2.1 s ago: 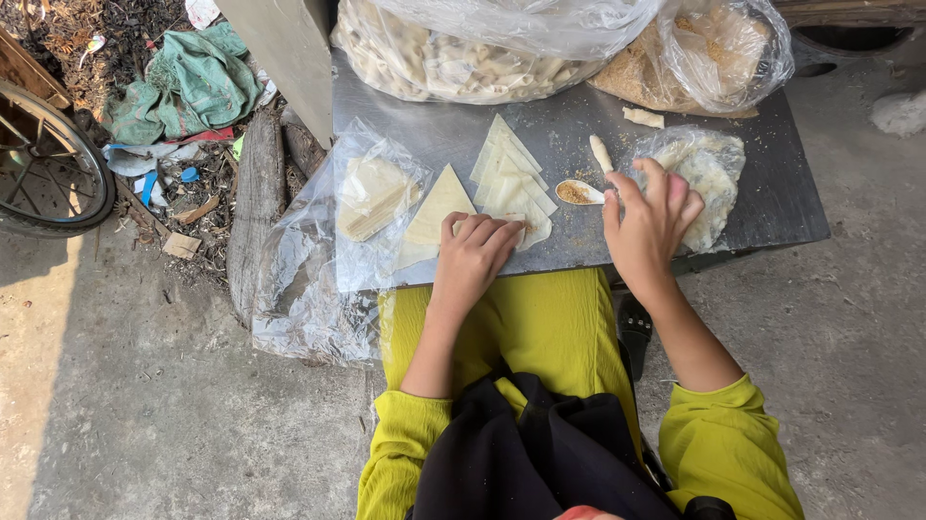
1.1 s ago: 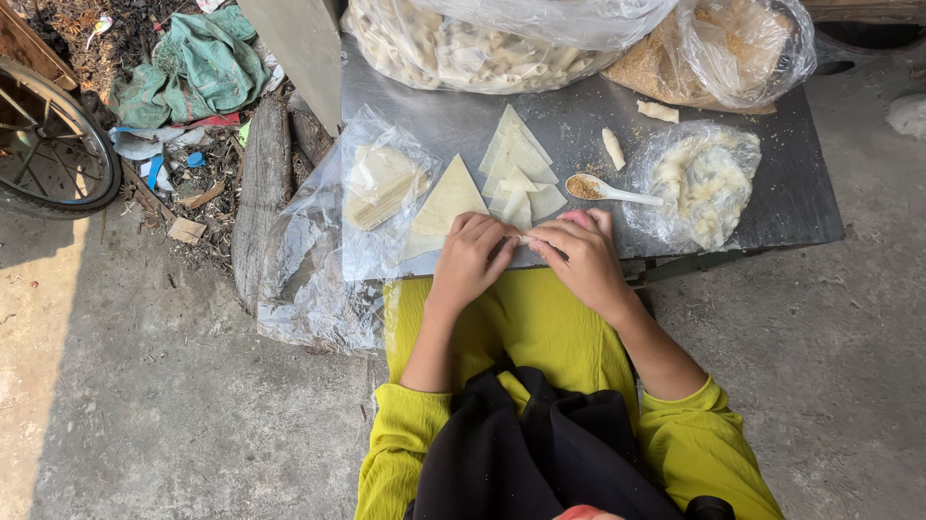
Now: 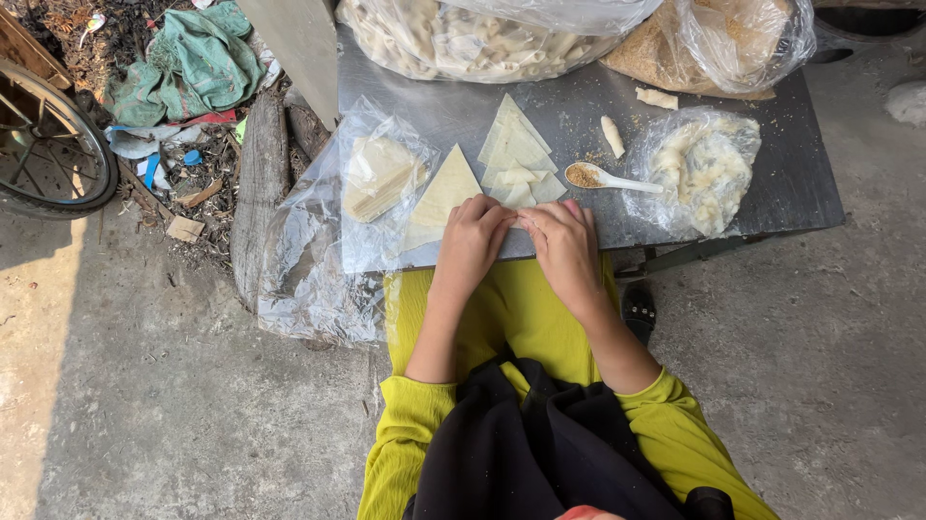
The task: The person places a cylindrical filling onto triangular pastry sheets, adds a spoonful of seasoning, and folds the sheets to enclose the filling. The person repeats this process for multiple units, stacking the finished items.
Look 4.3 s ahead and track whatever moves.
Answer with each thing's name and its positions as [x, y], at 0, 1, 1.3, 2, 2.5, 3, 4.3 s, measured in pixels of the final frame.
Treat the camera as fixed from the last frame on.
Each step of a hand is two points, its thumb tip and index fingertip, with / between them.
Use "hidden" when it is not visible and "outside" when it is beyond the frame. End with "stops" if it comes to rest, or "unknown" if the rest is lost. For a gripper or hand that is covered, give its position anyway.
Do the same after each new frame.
white plastic spoon: [608, 179] [608, 179] [608, 179] [608, 179] [608, 179] [608, 179] [549, 219]
triangular pastry sheet: [518, 217] [519, 214] [518, 209] [518, 204] [515, 199] [524, 176] [637, 133]
triangular pastry sheet: [527, 185] [527, 185] [527, 185] [527, 185] [527, 185] [527, 185] [535, 225]
left hand: [510, 223]/[510, 215] [518, 224]/[514, 215] [516, 220]/[512, 208] [511, 217]/[511, 195] [506, 215]/[506, 191] [505, 216]/[505, 208] [514, 246]/[516, 238]
right hand: [525, 221]/[522, 212] [524, 229]/[526, 205] [527, 214]/[521, 201] [524, 202]/[521, 192] [519, 198]/[519, 168] [525, 189]/[525, 167] [566, 224]/[558, 209]

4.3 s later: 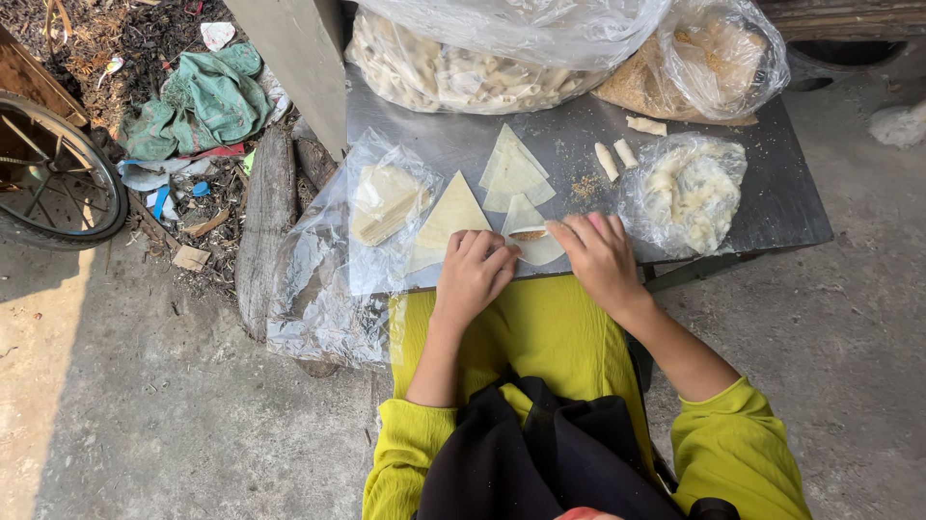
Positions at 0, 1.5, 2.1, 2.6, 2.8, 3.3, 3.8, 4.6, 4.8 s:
white plastic spoon: [544, 233] [653, 130] [552, 236] [574, 220] [572, 231] [573, 224] [571, 216] stops
left hand: [511, 260]/[513, 252] [506, 257]/[504, 252] [508, 261]/[512, 256] [509, 264]/[521, 243] [510, 266]/[521, 250] [510, 267]/[520, 250] [515, 259]/[513, 250] [516, 241]/[516, 233] [513, 238]/[515, 234]
right hand: [560, 238]/[552, 224] [676, 136]/[670, 129] [575, 239]/[564, 226] [585, 233]/[596, 220] [578, 244]/[584, 235] [562, 256]/[576, 237] [527, 273]/[531, 243] [529, 238]/[527, 232] [532, 233]/[527, 226]

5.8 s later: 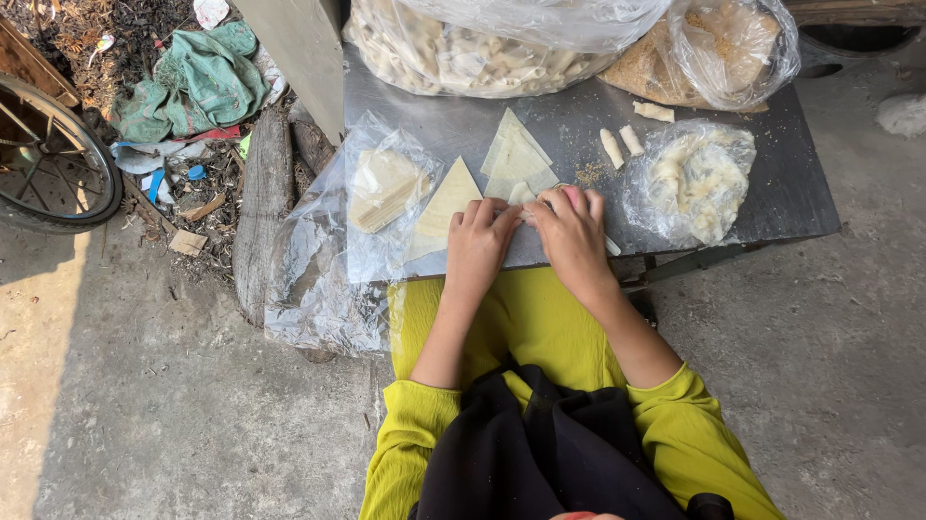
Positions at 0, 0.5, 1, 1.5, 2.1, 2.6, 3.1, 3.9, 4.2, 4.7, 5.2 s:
white plastic spoon: [611, 244] [611, 244] [611, 244] [611, 244] [611, 244] [611, 244] [611, 244] [611, 244] [591, 213] [673, 153] [698, 118]
triangular pastry sheet: [522, 207] [520, 202] [517, 201] [521, 216] [521, 227] [521, 231] [520, 232] [619, 132] stops
triangular pastry sheet: [519, 166] [519, 166] [519, 166] [519, 166] [519, 166] [519, 166] [519, 166] [520, 168] [528, 162] [530, 196] [531, 200]
left hand: [517, 222]/[517, 206] [513, 221]/[515, 197] [514, 218]/[514, 195] [520, 231]/[515, 216] [522, 241]/[518, 219] [524, 243]/[517, 228] [522, 240]/[517, 227] [512, 213]/[514, 196] [520, 184]/[516, 181] [520, 224]/[523, 209] [514, 231]/[520, 215]
right hand: [529, 220]/[529, 204] [535, 208]/[525, 193] [529, 203]/[523, 191] [532, 222]/[527, 209] [530, 233]/[532, 215] [532, 237]/[532, 222] [535, 238]/[533, 223] [617, 144]/[627, 118] [592, 236]/[609, 214] [691, 168]/[698, 165] [711, 89]/[712, 82]

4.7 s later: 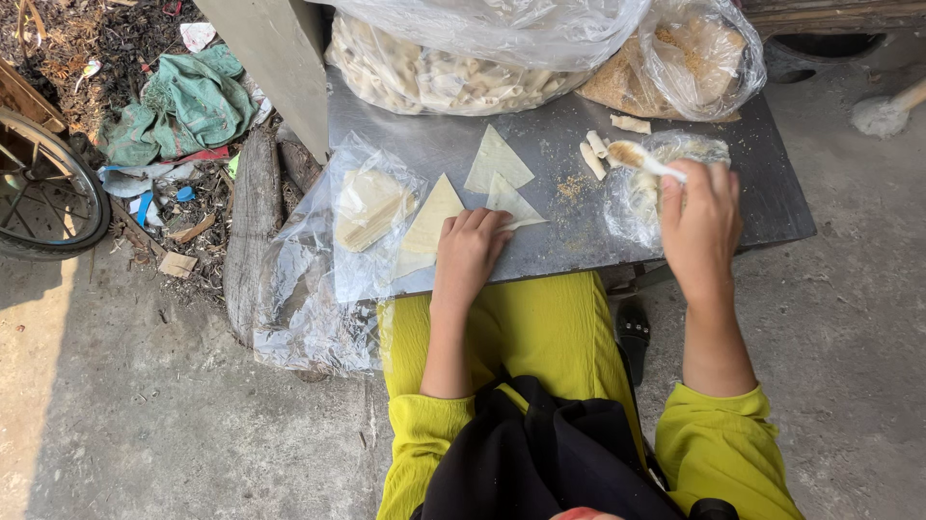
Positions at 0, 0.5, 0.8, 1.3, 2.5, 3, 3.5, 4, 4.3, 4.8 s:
white plastic spoon: [647, 162] [671, 127] [684, 108] [703, 80] [537, 240] [535, 239] [567, 215] [583, 225] stops
triangular pastry sheet: [511, 205] [512, 209] [514, 214] [517, 230] [512, 231] [509, 230] [509, 235] [513, 236] [511, 237] [512, 245]
left hand: [502, 233]/[505, 218] [497, 240]/[502, 224] [501, 246]/[504, 235] [506, 259]/[504, 254] [497, 264]/[495, 257] [495, 262]/[495, 257] [498, 268]/[502, 250] [505, 272]/[506, 258] [505, 270]/[503, 262] [507, 274]/[503, 267]
right hand: [665, 176]/[672, 173] [683, 101]/[684, 94] [687, 101]/[685, 86] [701, 87]/[703, 81] [560, 253]/[558, 236] [558, 254]/[561, 236] [576, 238]/[589, 212] [530, 261]/[532, 233] [528, 264]/[530, 234] [525, 263]/[531, 241]

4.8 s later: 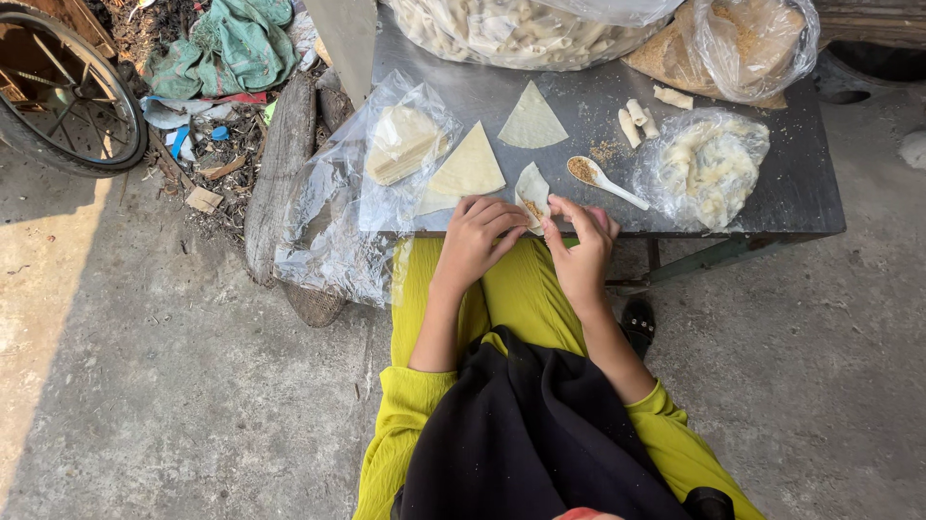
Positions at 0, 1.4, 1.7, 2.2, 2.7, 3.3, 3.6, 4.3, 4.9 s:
triangular pastry sheet: [532, 198] [529, 191] [530, 189] [529, 187] [528, 185] [526, 180] [525, 180] [525, 191] [526, 184]
left hand: [522, 227]/[520, 220] [522, 208]/[522, 203] [521, 210]/[521, 205] [518, 207]/[521, 194] [522, 195]/[519, 190] [520, 194]/[520, 180] [519, 192]/[519, 174] [523, 198]/[519, 183] [513, 195]/[517, 168]
right hand: [542, 221]/[551, 199] [534, 204]/[536, 199] [535, 208]/[536, 199] [535, 200]/[533, 192] [533, 199]/[529, 184] [533, 187]/[529, 176] [533, 187]/[531, 172] [536, 194]/[537, 180] [534, 196]/[534, 171]

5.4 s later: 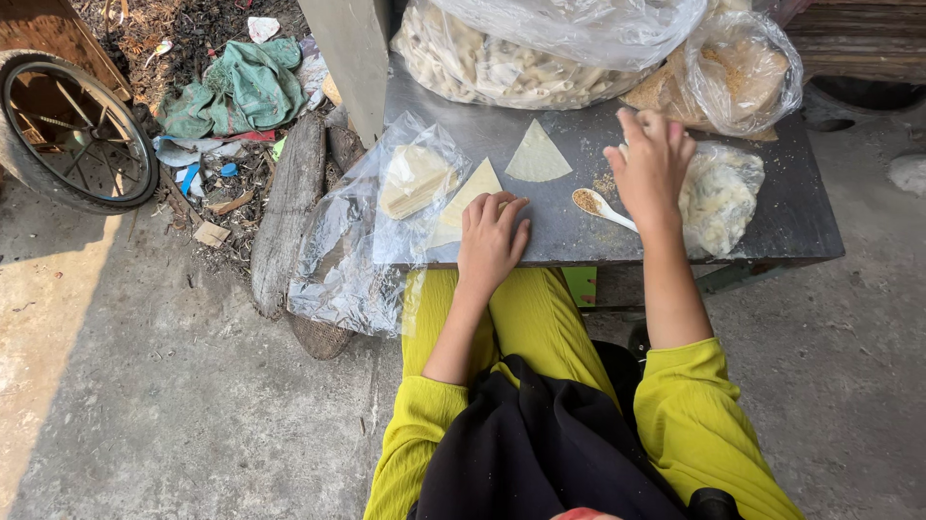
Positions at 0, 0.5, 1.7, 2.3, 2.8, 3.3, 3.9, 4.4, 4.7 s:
white plastic spoon: [605, 209] hidden [559, 231] [670, 147] [744, 91] [608, 196] [569, 236] [607, 211] [610, 214]
triangular pastry sheet: [591, 176] [655, 136] stops
triangular pastry sheet: [537, 156] [542, 175] [539, 228] stops
left hand: [525, 224]/[522, 199] [525, 227]/[522, 194] [524, 258]/[529, 248] [526, 256]/[530, 246] [525, 253]/[524, 247] [523, 252]/[523, 245] [524, 252]/[523, 240] [522, 254]/[531, 240] [524, 255]/[532, 238]
right hand: [607, 151]/[623, 114] [547, 195]/[551, 187] [574, 243]/[570, 230] [778, 76]/[778, 78] [760, 91]/[755, 90] [630, 200]/[625, 196] [587, 247]/[587, 234] [578, 247]/[597, 225] [554, 259]/[559, 235]

